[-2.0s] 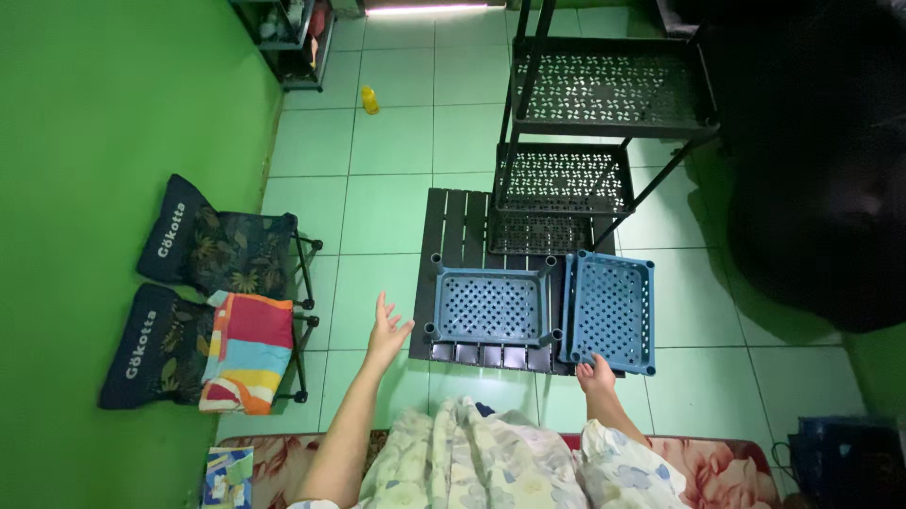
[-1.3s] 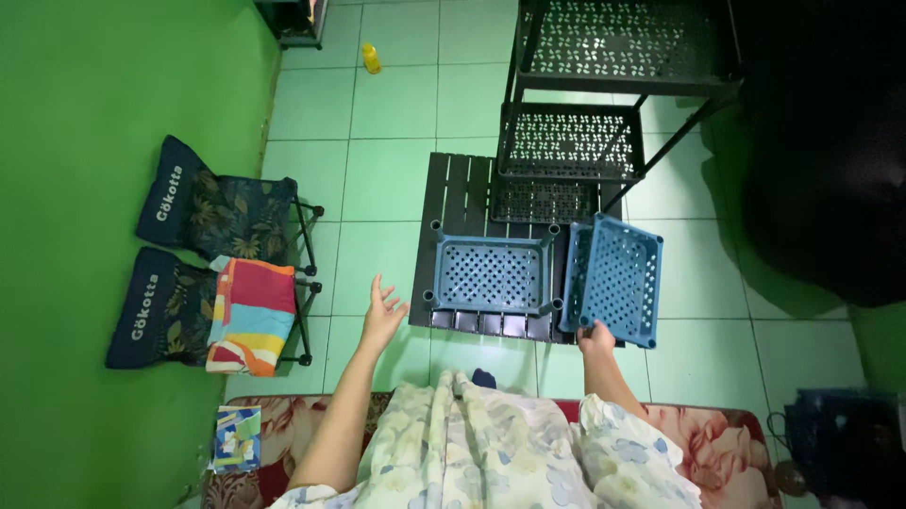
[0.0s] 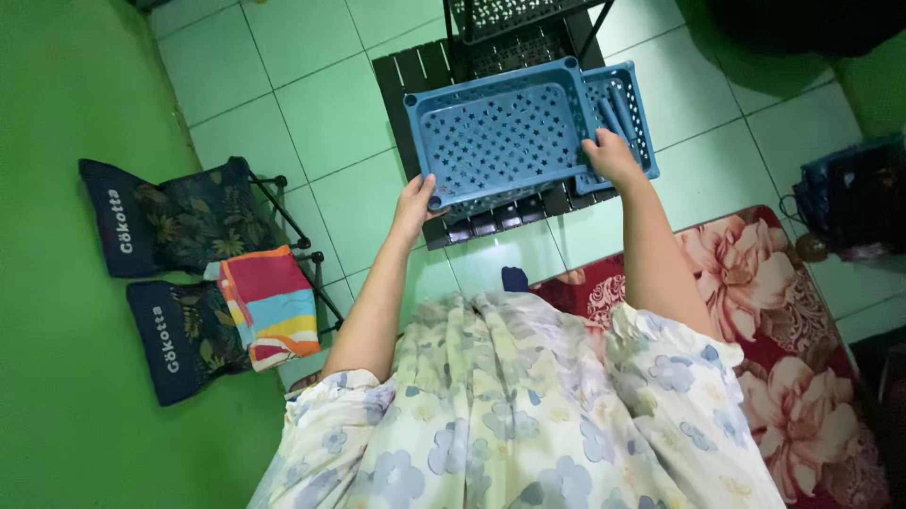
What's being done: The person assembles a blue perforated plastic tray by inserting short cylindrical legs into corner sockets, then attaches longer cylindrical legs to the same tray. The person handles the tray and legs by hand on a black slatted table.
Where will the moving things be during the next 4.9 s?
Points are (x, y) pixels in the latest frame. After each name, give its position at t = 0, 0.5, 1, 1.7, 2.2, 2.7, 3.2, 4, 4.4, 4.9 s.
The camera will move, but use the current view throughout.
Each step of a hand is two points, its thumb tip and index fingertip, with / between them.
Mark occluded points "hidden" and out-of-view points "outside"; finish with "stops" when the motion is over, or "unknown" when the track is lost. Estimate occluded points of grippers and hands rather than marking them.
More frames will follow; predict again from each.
blue perforated plastic tray: (501, 136) (487, 148) (483, 152) (482, 153) (494, 156) (503, 149) stops
left hand: (430, 175)/(440, 176) (432, 183)/(436, 181) (429, 187)/(428, 179) (428, 190)/(424, 178) (438, 188)/(433, 181) (429, 204)/(437, 187) (451, 205)/(439, 187) (451, 203)/(440, 197) (450, 206)/(442, 195) (450, 202)/(444, 191)
right hand: (582, 143)/(587, 147) (569, 169)/(572, 139) (564, 175)/(568, 149) (560, 176)/(569, 166) (490, 199)/(486, 178) (452, 212)/(449, 193) stops

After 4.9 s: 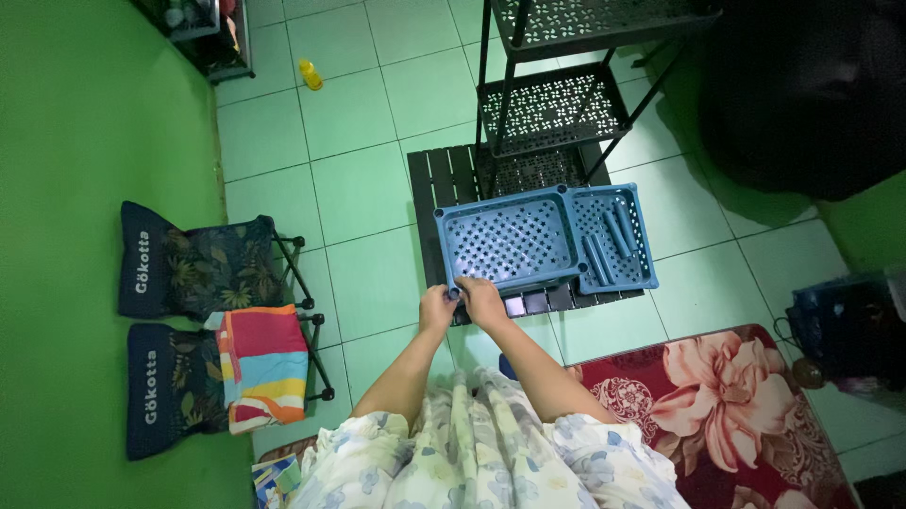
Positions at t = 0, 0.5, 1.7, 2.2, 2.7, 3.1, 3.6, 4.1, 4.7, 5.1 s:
blue perforated plastic tray: (510, 242) (508, 237) (513, 237) (531, 272) (550, 295) (544, 303) (552, 295) (551, 290) (547, 300) (549, 301)
left hand: (458, 293)/(453, 283) (461, 289)/(453, 274) (442, 268)/(433, 260) (450, 276)/(448, 251) (469, 293)/(476, 274) (462, 295)/(479, 282) (472, 298)/(479, 274) (472, 292)/(477, 270) (483, 279)/(481, 279) (481, 282)/(482, 281)
right hand: (461, 294)/(455, 280) (456, 293)/(453, 272) (468, 301)/(464, 281) (476, 302)/(480, 279) (479, 293)/(482, 275) (486, 297)/(483, 281) (470, 295)/(481, 276) (474, 296)/(479, 275) (471, 285)/(482, 288) (468, 283)/(484, 289)

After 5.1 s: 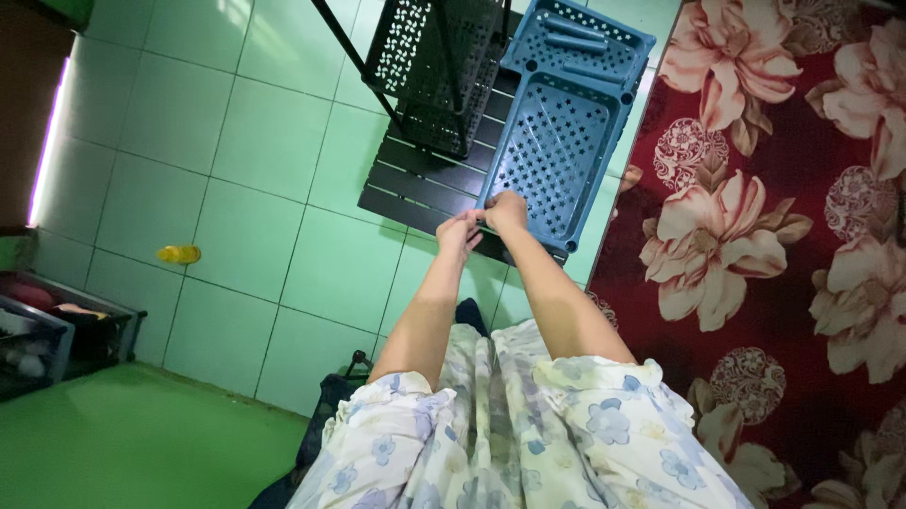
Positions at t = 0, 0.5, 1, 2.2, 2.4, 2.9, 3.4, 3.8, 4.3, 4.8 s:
blue perforated plastic tray: (555, 158) (555, 161) (556, 173) (545, 138) (528, 131) (455, 172) (426, 173) (410, 162) (428, 172) (427, 145)
left hand: (480, 202)/(480, 201) (480, 201)/(480, 200) (487, 196)/(479, 199) (581, 215)/(537, 196) (567, 210)/(521, 191) (479, 228)/(436, 226) (454, 241)/(419, 240) (441, 236)/(412, 237) (447, 233)/(401, 238) (481, 242)/(429, 265)
right hand: (469, 213)/(488, 205) (474, 216)/(486, 208) (480, 213)/(490, 207) (591, 196)/(582, 181) (572, 194)/(563, 177) (519, 173)/(508, 145) (509, 151)/(492, 126) (495, 143)/(478, 122) (509, 164)/(503, 138) (553, 163)/(578, 117)

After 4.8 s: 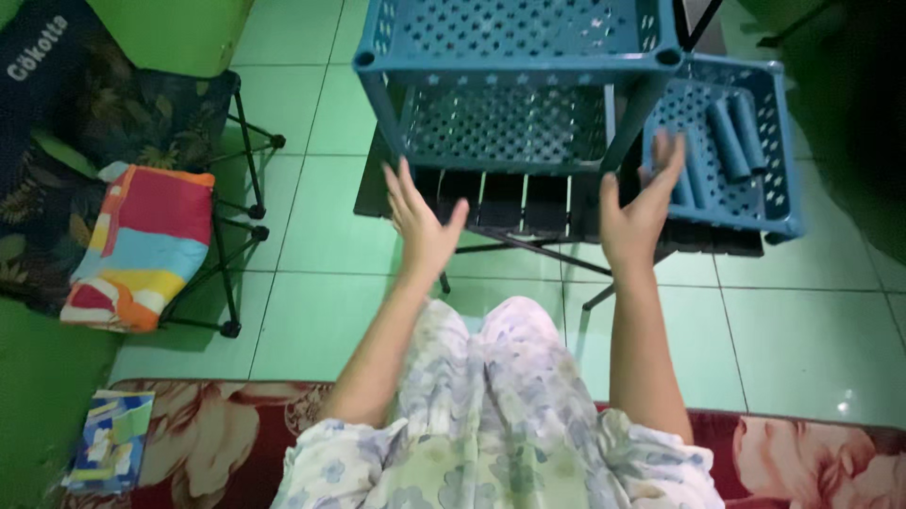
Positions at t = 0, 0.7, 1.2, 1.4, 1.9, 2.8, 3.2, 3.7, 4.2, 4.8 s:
blue perforated plastic tray: (517, 21) (504, 66) (509, 72) (490, 89) (490, 102) (495, 104) (498, 103) (498, 108) (490, 106) (494, 91)
blue perforated tray with legs: (505, 124) (498, 168) (512, 182) (523, 211) (523, 211) (523, 211) (523, 211) (525, 213) (518, 209) (484, 176)
left hand: (467, 200)/(399, 157) (437, 147)/(391, 135) (411, 135)/(403, 117) (430, 204)/(385, 136) (485, 201)/(478, 179) (490, 206)/(484, 181) (491, 207)/(485, 181) (491, 209)/(485, 183) stops
right hand: (609, 178)/(681, 132) (502, 251)/(526, 228) (503, 247)/(517, 231) (609, 174)/(669, 152) (601, 148)/(644, 96) (611, 147)/(642, 110) (615, 148)/(653, 105) (612, 147)/(656, 104) (644, 130)/(649, 96) (591, 24)/(603, 21)

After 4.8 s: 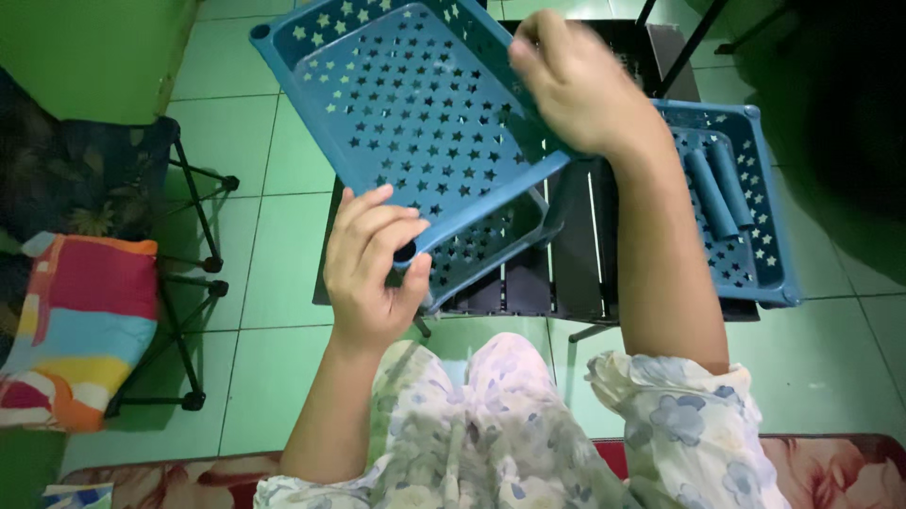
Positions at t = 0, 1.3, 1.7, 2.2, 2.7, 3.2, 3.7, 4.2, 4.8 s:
blue perforated plastic tray: (418, 116) (402, 98) (405, 85) (410, 85) (410, 93) (399, 107) (387, 98) (403, 106) (412, 89)
blue perforated tray with legs: (474, 240) (474, 240) (474, 240) (474, 240) (474, 240) (474, 240) (330, 205) (323, 197) (332, 176)
left hand: (428, 250)/(417, 229) (415, 214)/(400, 171) (533, 146)/(547, 65) (519, 169)/(552, 100) (519, 164)/(553, 93) (424, 262)/(383, 254) (419, 232)/(413, 240) (420, 228)/(419, 233) (422, 204)/(416, 216)
right hand: (517, 37)/(530, 33) (610, 10)/(592, 17) (515, 132)/(536, 120) (524, 129)/(537, 117) (527, 132)/(531, 129) (581, 166)/(614, 136) (325, 164)/(379, 197) (341, 162)/(393, 193) (339, 147)/(380, 166)

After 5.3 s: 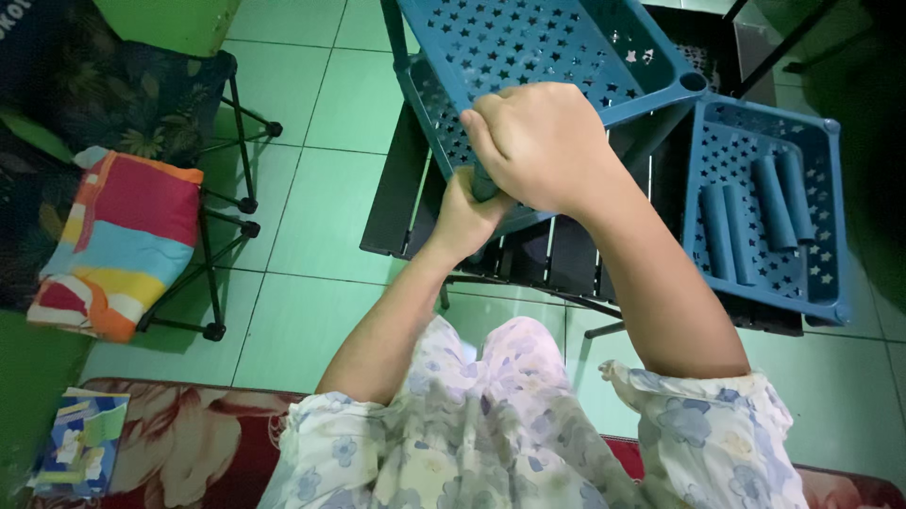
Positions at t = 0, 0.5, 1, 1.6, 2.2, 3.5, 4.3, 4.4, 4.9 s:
blue perforated plastic tray: (545, 49) (543, 48) (572, 64) (552, 76) (551, 70) (564, 91) (566, 85) (564, 81) (562, 71)
blue perforated tray with legs: (453, 130) (457, 136) (546, 161) (516, 148) (532, 170) (538, 187) (541, 189) (539, 186) (537, 172)
left hand: (522, 189)/(510, 202) (525, 180)/(508, 195) (534, 197)/(522, 162) (551, 223)/(541, 179) (425, 182)/(402, 153) (440, 188)/(419, 161) (438, 188)/(428, 187) (437, 186)/(426, 184) (439, 178)/(409, 151)
right hand: (467, 120)/(501, 139) (470, 111)/(497, 126) (531, 241)/(567, 211) (525, 231)/(544, 211) (628, 224)/(639, 202) (667, 186)/(671, 190) (671, 177)/(670, 200) (669, 174)/(668, 198) (653, 163)/(662, 172)

